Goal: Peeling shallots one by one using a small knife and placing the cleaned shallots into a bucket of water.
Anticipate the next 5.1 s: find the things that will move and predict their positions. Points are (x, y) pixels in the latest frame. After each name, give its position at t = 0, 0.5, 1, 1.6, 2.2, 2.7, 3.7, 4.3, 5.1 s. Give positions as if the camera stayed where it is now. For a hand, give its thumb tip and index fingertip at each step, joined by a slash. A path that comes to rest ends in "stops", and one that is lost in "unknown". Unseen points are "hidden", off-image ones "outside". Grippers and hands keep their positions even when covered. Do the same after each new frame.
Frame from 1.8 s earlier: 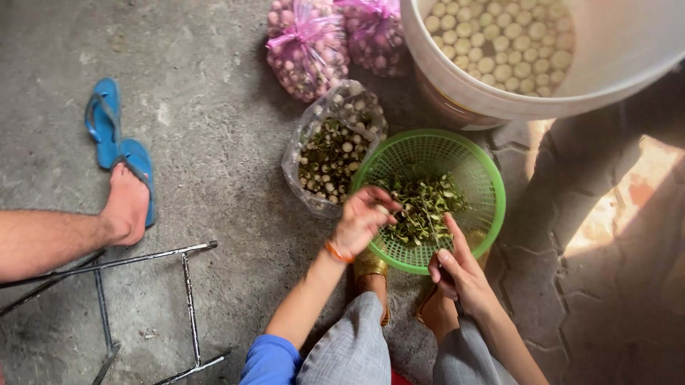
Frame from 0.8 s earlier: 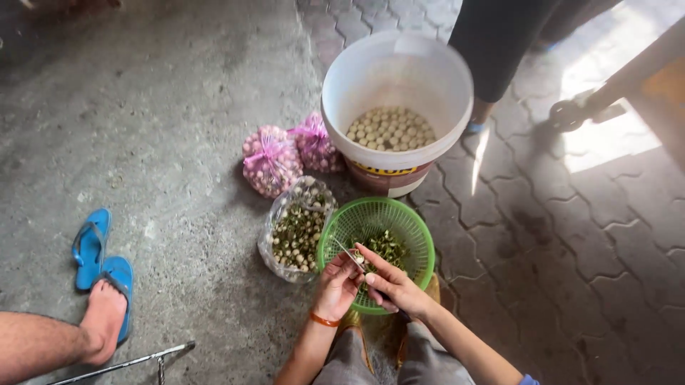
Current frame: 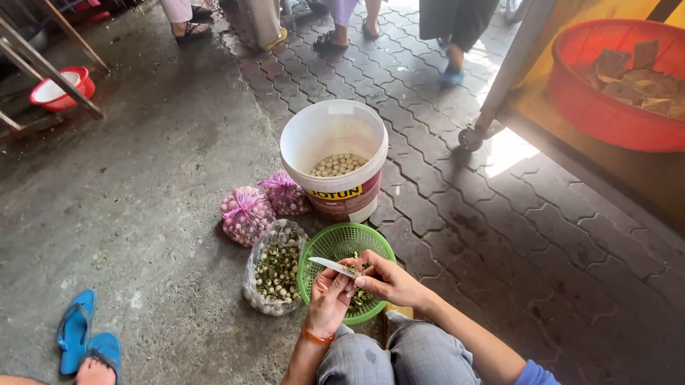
small paring knife: (346, 271) (360, 259) (347, 263) (351, 283) (352, 286) (343, 282) (362, 285) (359, 282) (350, 278)
small white shallot: (352, 269) (340, 257) (344, 272) hidden hidden hidden hidden hidden hidden
small white shallot: hidden hidden hidden hidden (290, 276) (346, 282) (343, 284) hidden hidden
small white shallot: hidden hidden hidden hidden hidden hidden hidden (289, 287) (348, 276)
left hand: (345, 276)/(352, 264) (339, 264)/(339, 252) (339, 276)/(337, 264) (299, 274)/(292, 271) (289, 276)/(285, 268) (347, 289)/(346, 282) (342, 289)/(342, 280) (289, 285)/(287, 284) (351, 278)/(350, 271)
right hand: (357, 280)/(363, 276) (369, 270)/(358, 248) (360, 275)/(347, 260) (349, 283)/(345, 269) (352, 284)/(346, 273) (351, 289)/(341, 266) (365, 288)/(355, 275) (366, 290)/(358, 276) (358, 287)/(347, 263)

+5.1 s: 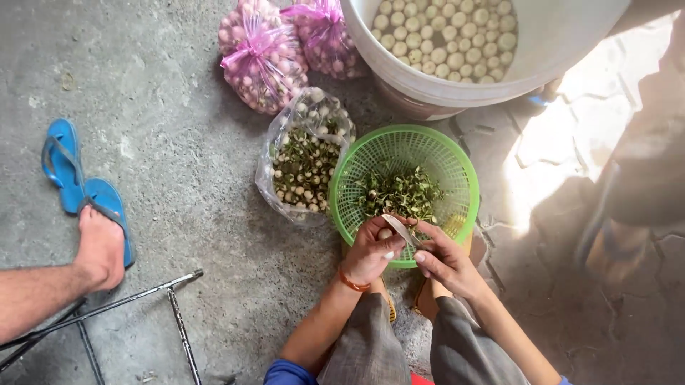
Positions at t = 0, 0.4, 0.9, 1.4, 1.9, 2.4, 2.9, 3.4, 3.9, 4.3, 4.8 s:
small paring knife: (409, 238) (410, 240) (439, 240) (440, 231) (442, 249) (444, 272) (447, 305) (419, 279) (426, 286) (428, 265) (415, 265)
small white shallot: hidden hidden hidden hidden (278, 192) (306, 239) (436, 280) (414, 276) (407, 254) (408, 257) (401, 264)
left hand: (409, 236)/(409, 218) (413, 242)/(416, 231) (395, 225)/(411, 222) (320, 162)/(312, 156) (281, 168)/(281, 165) (317, 212)/(314, 199) (441, 295)/(442, 269) (421, 287)/(425, 268) (411, 262)/(404, 246) (409, 261)/(407, 244) (416, 268)/(409, 247)
right hand: (417, 255)/(410, 215) (422, 260)/(414, 232) (442, 242)/(431, 212) (446, 247)/(439, 218) outside/(649, 373) outside (465, 332)/(458, 284) (437, 297)/(430, 278) (430, 296)/(415, 251) (439, 274)/(422, 252) (426, 280)/(413, 245)

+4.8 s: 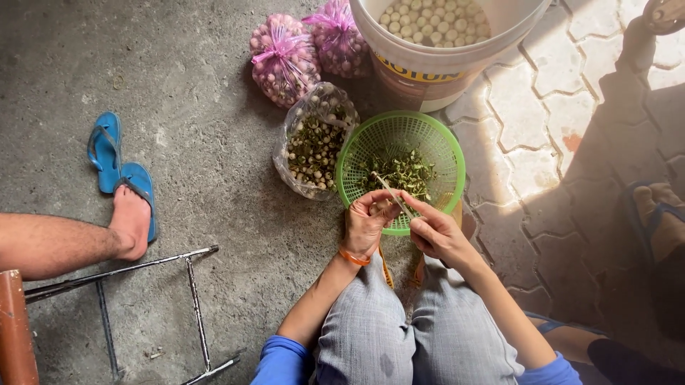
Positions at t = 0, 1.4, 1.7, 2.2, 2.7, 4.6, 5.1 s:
small paring knife: (405, 210) (426, 203) (422, 223) (393, 218) (428, 232) hidden hidden
small white shallot: hidden hidden (326, 168) (387, 211) (396, 206) hidden hidden
left hand: (404, 202)/(399, 188) (318, 175)/(314, 165) (329, 170)/(326, 166) (388, 213)/(393, 203) (392, 206)/(400, 196) unknown
right hand: (414, 222)/(403, 193) (429, 208)/(425, 179) (417, 210)/(409, 185) (406, 230)/(396, 205) (426, 218)/(415, 189) unknown

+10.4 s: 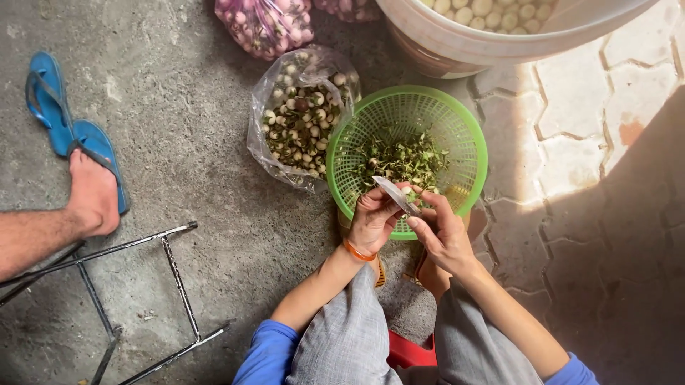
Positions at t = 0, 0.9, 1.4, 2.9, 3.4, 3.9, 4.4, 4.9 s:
small paring knife: (406, 204) (430, 229) (425, 217) (636, 349) outside outside outside (400, 215)
small white shallot: hidden hidden hidden hidden hidden hidden (518, 161) (387, 167)
left hand: (403, 200)/(405, 183) (400, 196)/(401, 181) (324, 130)/(320, 120) unknown
right hand: (413, 221)/(418, 195) (426, 216)/(421, 180) (423, 211)/(415, 184) (605, 375)/(645, 350) outside outside outside (411, 239)/(399, 166)

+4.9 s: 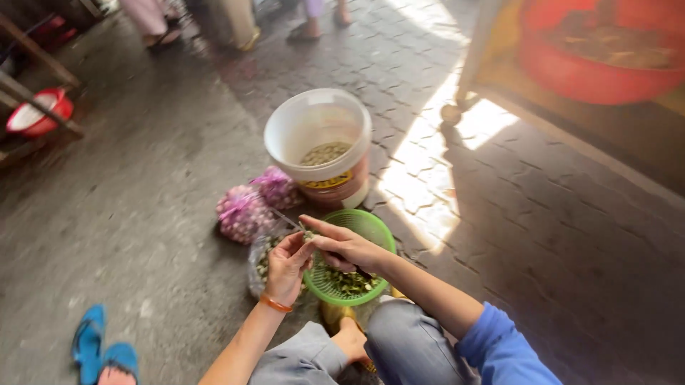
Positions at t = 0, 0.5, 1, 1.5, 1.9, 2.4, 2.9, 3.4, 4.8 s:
small paring knife: (312, 237) (343, 252) (359, 262) (351, 274) (360, 274) (377, 267) (362, 265) (364, 264) (369, 271)
small white shallot: (308, 235) (339, 248) (357, 258) (350, 268) (342, 278) hidden hidden hidden hidden
small white shallot: hidden hidden hidden hidden hidden hidden (344, 261) (362, 262) hidden
left hand: (314, 242)/(309, 236) (341, 249)/(339, 238) (355, 254)/(355, 248) (347, 269)/(348, 261) (337, 278)/(340, 269) (296, 250)/(292, 254) (340, 261)/(339, 257) (362, 267)/(362, 264) (291, 262)/(288, 257)
right hand: (319, 241)/(304, 220) (354, 259)/(338, 240) (367, 264)/(359, 258) (364, 277)/(354, 258) (363, 274)/(351, 265) (369, 268)/(368, 249) (368, 269)/(359, 249) (368, 272)/(359, 251) (365, 271)/(358, 257)

